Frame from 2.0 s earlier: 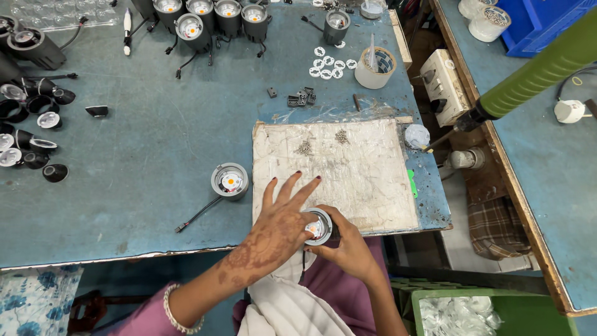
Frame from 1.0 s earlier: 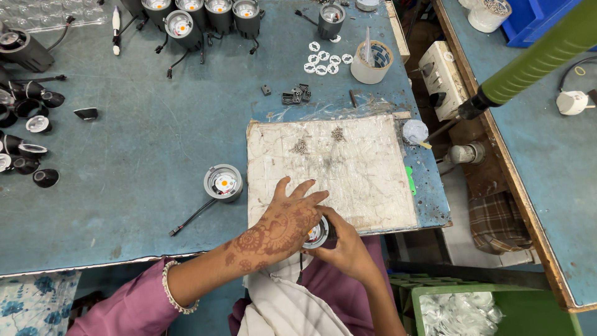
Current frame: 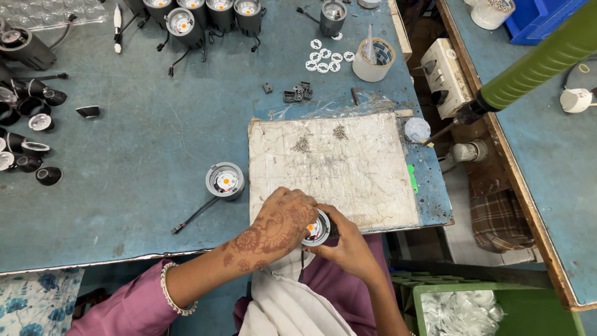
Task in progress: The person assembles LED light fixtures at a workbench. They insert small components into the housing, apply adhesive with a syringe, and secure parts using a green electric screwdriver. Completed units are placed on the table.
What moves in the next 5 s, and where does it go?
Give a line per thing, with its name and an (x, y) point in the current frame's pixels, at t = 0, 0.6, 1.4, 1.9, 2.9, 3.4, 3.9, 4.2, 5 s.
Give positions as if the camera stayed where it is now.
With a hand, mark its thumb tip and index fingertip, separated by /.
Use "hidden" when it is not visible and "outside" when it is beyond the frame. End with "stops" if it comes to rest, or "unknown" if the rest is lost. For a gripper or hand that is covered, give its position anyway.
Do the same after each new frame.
grey LED light housing with cable: (315, 228) (314, 227) (312, 213) (314, 213) (318, 224) (314, 224) stops
green electric screwdriver: (534, 63) (534, 63) (534, 63) (534, 63) (534, 63) (534, 63) outside outside outside
left hand: (305, 235)/(311, 220) (305, 230)/(313, 218) (304, 216)/(310, 206) (308, 215)/(312, 204) (311, 227)/(316, 217) (307, 228)/(312, 216) stops
right hand: (304, 250)/(312, 207) (305, 248)/(311, 205) (303, 239)/(309, 196) (335, 173)/(330, 161) (335, 172)/(336, 169) (430, 150)/(427, 146) (416, 140)/(412, 138) (404, 135)/(403, 133) (509, 117)/(504, 75)

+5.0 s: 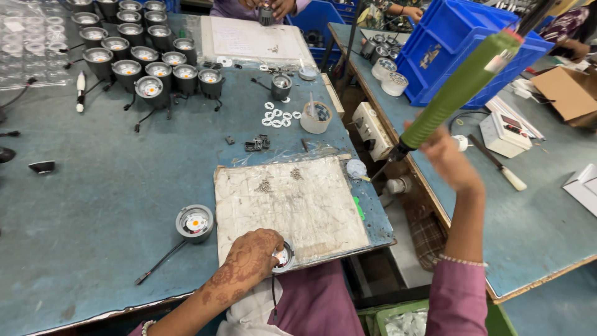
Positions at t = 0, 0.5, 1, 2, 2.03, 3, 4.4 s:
grey LED light housing with cable: (280, 256) (287, 256) (290, 256) (291, 255) (291, 255) (292, 254) (278, 231)
green electric screwdriver: (454, 91) (430, 108) (377, 165) (360, 175) (359, 175) (342, 174) (369, 122)
left hand: (275, 261)/(278, 249) (280, 258)/(284, 246) (280, 257)/(285, 247) (282, 256)/(281, 250) (283, 255)/(281, 250) (282, 257)/(281, 250) (292, 204)/(289, 186)
right hand: (420, 150)/(411, 122) (469, 114)/(404, 137) (434, 183)/(349, 183) (421, 198)/(344, 187) (422, 198)/(344, 186) (406, 200)/(331, 193) (394, 133)/(353, 123)

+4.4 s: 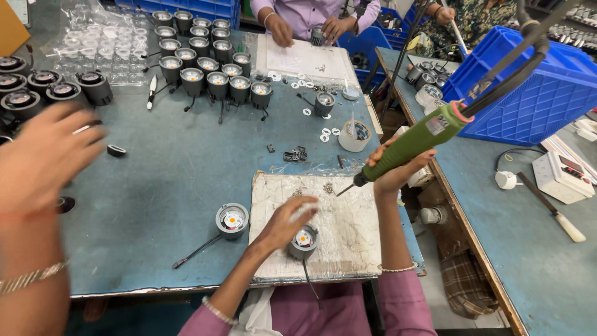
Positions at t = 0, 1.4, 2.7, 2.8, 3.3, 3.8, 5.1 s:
green electric screwdriver: (410, 145) (389, 150) (433, 141) (432, 141) (436, 142) (453, 153) (426, 181)
left hand: (319, 216)/(319, 199) (313, 186)/(314, 180) (328, 219)/(320, 212) (328, 220)/(320, 213) (324, 219)/(320, 211) (312, 267)/(308, 236) (312, 271)/(309, 242)
right hand: (433, 160)/(390, 145) (409, 162)/(366, 148) (469, 155)/(397, 145) (468, 155)/(395, 147) (469, 157)/(396, 152) (490, 175)/(410, 176) (489, 222)/(398, 204)

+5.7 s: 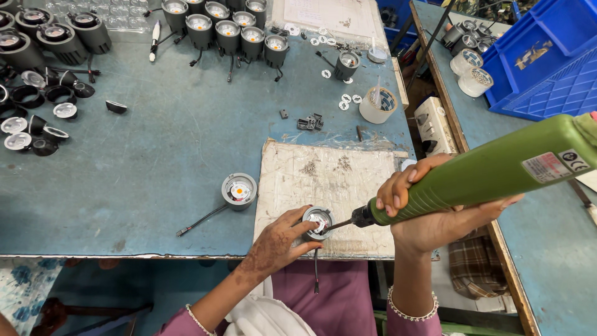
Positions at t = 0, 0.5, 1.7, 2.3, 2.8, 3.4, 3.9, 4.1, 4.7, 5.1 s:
green electric screwdriver: (480, 175) (482, 175) (503, 131) (498, 118) (498, 118) (498, 118) (498, 118) (498, 118) (522, 124) hidden
right hand: (525, 211)/(419, 183) (523, 212)/(418, 183) (549, 161)/(470, 142) (335, 249)/(329, 232) (334, 250)/(327, 232) (334, 249)/(328, 232) (339, 247)/(334, 229) (500, 184)/(511, 178) (595, 114)/(540, 109) (547, 201)/(437, 169)

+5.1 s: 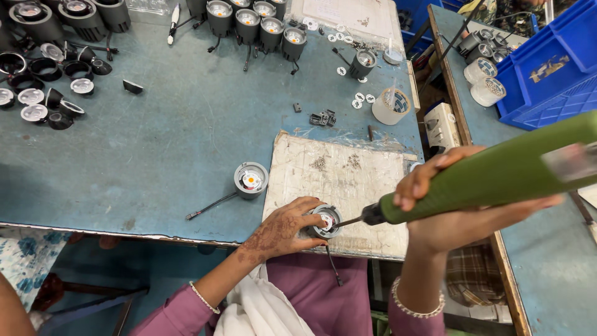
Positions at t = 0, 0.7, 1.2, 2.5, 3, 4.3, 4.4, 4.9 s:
green electric screwdriver: hidden (440, 168) (444, 177) (470, 148) (449, 142) (507, 131) (532, 128) (596, 108)
left hand: (323, 246)/(323, 226) (323, 245)/(324, 226) (322, 245)/(325, 226) (324, 245)/(314, 206) (324, 246)/(315, 205) (325, 249)/(319, 206) (325, 250)/(322, 209) (324, 248)/(317, 206)
right hand: (558, 212)/(450, 173) (515, 214)/(413, 176) (495, 217)/(403, 173) (407, 142)/(411, 145) (395, 142)/(399, 150) (422, 141)/(416, 140) (455, 130)/(443, 133) (382, 223)/(396, 201)

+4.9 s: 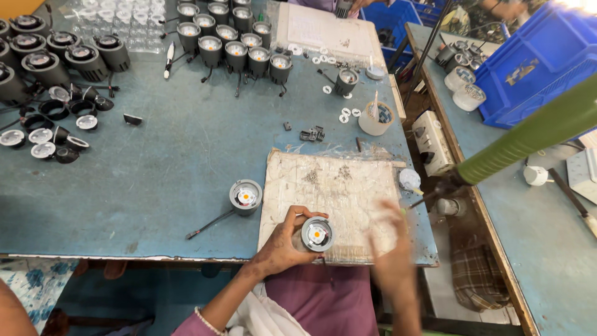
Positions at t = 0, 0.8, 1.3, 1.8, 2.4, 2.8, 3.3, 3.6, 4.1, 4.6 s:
small dark cable clip: hidden hidden hidden hidden hidden hidden (321, 134) (325, 156) (327, 226) (324, 229)
left hand: (323, 257)/(313, 216) (322, 239)/(318, 201) (325, 244)/(327, 214) (321, 239)/(328, 215) (324, 238)/(328, 217) (325, 244)/(328, 217) stops
right hand: (376, 228)/(386, 205) (320, 237)/(319, 249) (335, 232)/(332, 225) (326, 258)/(322, 247) (323, 257)/(322, 250) (349, 202)/(344, 199) (315, 130)/(322, 129) (323, 154)/(327, 146) (337, 232)/(334, 222) (333, 235)/(330, 221)

